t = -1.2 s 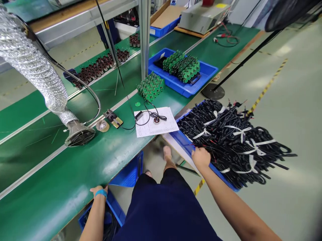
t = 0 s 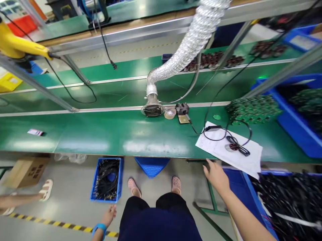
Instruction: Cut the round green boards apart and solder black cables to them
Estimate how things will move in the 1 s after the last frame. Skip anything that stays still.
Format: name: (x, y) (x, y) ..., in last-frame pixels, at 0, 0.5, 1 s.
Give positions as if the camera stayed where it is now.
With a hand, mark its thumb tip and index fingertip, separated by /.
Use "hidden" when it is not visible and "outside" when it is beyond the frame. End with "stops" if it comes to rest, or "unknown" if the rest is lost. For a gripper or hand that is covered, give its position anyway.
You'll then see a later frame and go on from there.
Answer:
white paper sheet: (229, 149) (229, 149) (231, 159)
coiled black cable with inline switch: (230, 140) (229, 134) (227, 150)
left hand: (120, 201)/(116, 207) (193, 157)/(187, 151) (213, 159)/(211, 158)
right hand: (205, 167)/(206, 162) (228, 140)/(238, 137) (232, 158)/(232, 155)

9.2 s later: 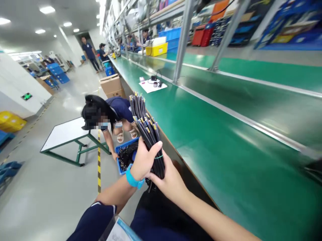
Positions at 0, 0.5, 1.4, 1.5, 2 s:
bundle of black cables with stripped ends: (151, 144) (241, 184) outside outside (250, 164)
green rubber band: (158, 157) outside outside outside hidden
left hand: (158, 143)/(153, 139) (245, 121)/(226, 121) outside outside (228, 188)/(220, 188)
right hand: (149, 175)/(156, 150) (309, 154)/(286, 152) outside outside unknown

